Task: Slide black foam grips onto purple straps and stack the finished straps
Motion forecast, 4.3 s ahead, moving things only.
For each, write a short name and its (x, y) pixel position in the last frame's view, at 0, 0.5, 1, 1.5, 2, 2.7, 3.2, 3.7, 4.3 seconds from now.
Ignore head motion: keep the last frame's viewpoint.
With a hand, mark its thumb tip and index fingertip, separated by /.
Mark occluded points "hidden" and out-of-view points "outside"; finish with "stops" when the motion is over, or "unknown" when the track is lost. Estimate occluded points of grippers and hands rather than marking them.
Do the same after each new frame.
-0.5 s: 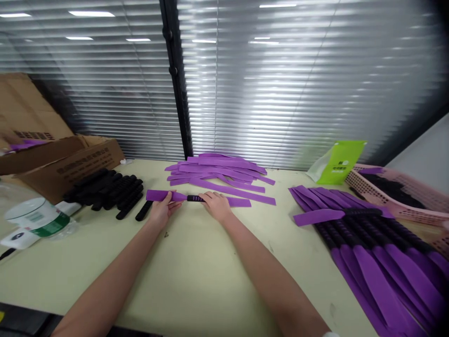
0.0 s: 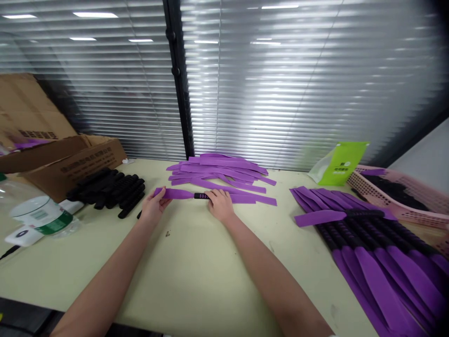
purple strap with black foam grip: (207, 196) (209, 194) (208, 198) (210, 201) (212, 202) (213, 208) (213, 208) (213, 208) hidden
left hand: (165, 190)/(165, 187) (164, 191)/(164, 186) (170, 193)/(172, 188) (172, 200)/(176, 195) (171, 200)/(176, 192) (164, 198)/(165, 188) (150, 192)/(152, 182) (172, 202)/(159, 189) (173, 201)/(160, 188)
right hand: (211, 201)/(205, 193) (214, 199)/(209, 191) (211, 204)/(207, 197) (244, 177)/(240, 175) (249, 175)/(246, 175) (246, 201)/(254, 209) (249, 195)/(249, 193) (215, 203)/(215, 199) unknown

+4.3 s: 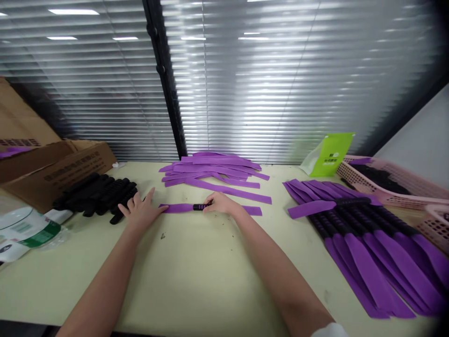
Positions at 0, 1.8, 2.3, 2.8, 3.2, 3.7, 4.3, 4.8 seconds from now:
purple strap with black foam grip: hidden (332, 172) (426, 197) (354, 202) stops
black foam grip: (119, 215) (119, 215) (119, 215) (119, 215) (119, 215) (119, 215) (119, 215) (132, 219)

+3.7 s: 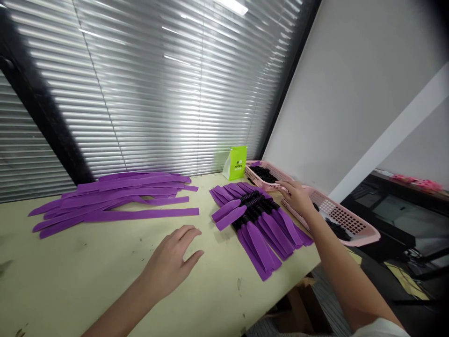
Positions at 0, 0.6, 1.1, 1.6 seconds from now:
left hand: (198, 249)/(202, 235) (134, 257)/(136, 246) (38, 266)/(19, 262) (70, 254)/(64, 246)
right hand: (280, 189)/(274, 183) (246, 193)/(240, 188) (165, 229)/(166, 216) (167, 231)/(173, 219)

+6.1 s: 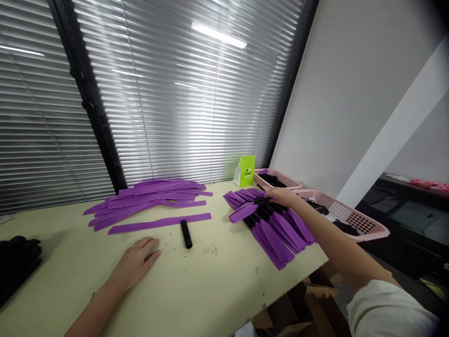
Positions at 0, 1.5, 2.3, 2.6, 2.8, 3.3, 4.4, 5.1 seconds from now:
left hand: (158, 251)/(159, 242) (158, 252)/(159, 242) (158, 252)/(159, 242) (166, 240)/(168, 232) (205, 234)/(207, 226) (234, 225)/(235, 224) (231, 225)/(233, 226) (215, 226)/(219, 228)
right hand: (271, 202)/(265, 200) (267, 204)/(262, 201) (280, 186)/(275, 183) (272, 205)/(263, 201) (272, 204)/(263, 200) (269, 204)/(263, 202) (269, 203)/(264, 201) (283, 194)/(276, 189)

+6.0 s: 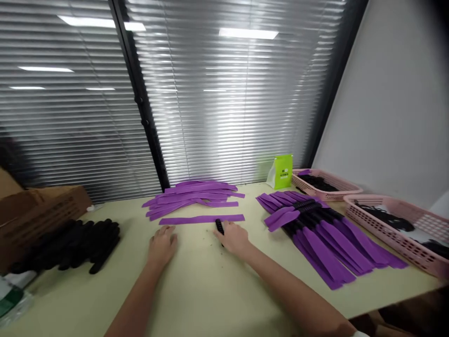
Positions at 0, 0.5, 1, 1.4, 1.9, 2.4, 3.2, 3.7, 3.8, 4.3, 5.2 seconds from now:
black foam grip: (220, 229) (210, 233) (218, 225) (211, 236) (226, 224) (211, 230) (245, 211) (217, 225) (216, 222) (223, 221) (234, 213)
flat purple strap: (202, 219) (203, 219) (221, 236) (222, 235) (220, 234) (221, 230) (223, 250) (232, 282) (232, 282) (207, 236) (217, 244)
left hand: (174, 234)/(176, 226) (187, 234)/(184, 222) (193, 236)/(198, 230) (189, 243)/(196, 226) (188, 240)/(195, 227) (197, 236)/(200, 225) (208, 284)/(212, 262) (228, 273)/(231, 257) (223, 265)/(224, 249) (195, 245)/(198, 248) (209, 257)/(208, 260)
right hand: (217, 229)/(224, 224) (217, 238)/(213, 231) (224, 230)/(222, 225) (218, 238)/(217, 238) (228, 229)/(227, 228) (217, 235)/(215, 231) (248, 214)/(247, 214) (225, 226)/(220, 222) (223, 225)/(219, 220) (227, 225)/(224, 219) (238, 218)/(236, 216)

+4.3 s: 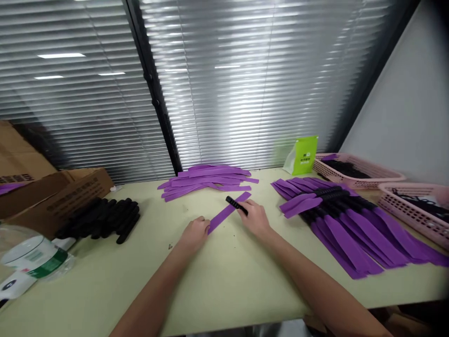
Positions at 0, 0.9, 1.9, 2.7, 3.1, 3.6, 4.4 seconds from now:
black foam grip: (236, 205) (247, 198) (212, 223) (190, 223) (184, 225) (188, 216) (186, 213)
flat purple strap: (220, 218) (229, 226) (230, 218) (220, 259) (216, 223) (229, 209) (236, 211)
left hand: (208, 226)/(211, 229) (222, 238)/(221, 241) (211, 224)/(212, 209) (203, 220)/(204, 210) (198, 217)/(196, 212) (190, 218)/(192, 213) (193, 213)/(192, 209)
right hand: (240, 209)/(237, 204) (251, 202)/(249, 201) (218, 222)/(214, 213) (211, 237)/(210, 234) (219, 230)/(209, 227) (196, 224)/(194, 215) (203, 209)/(198, 201)

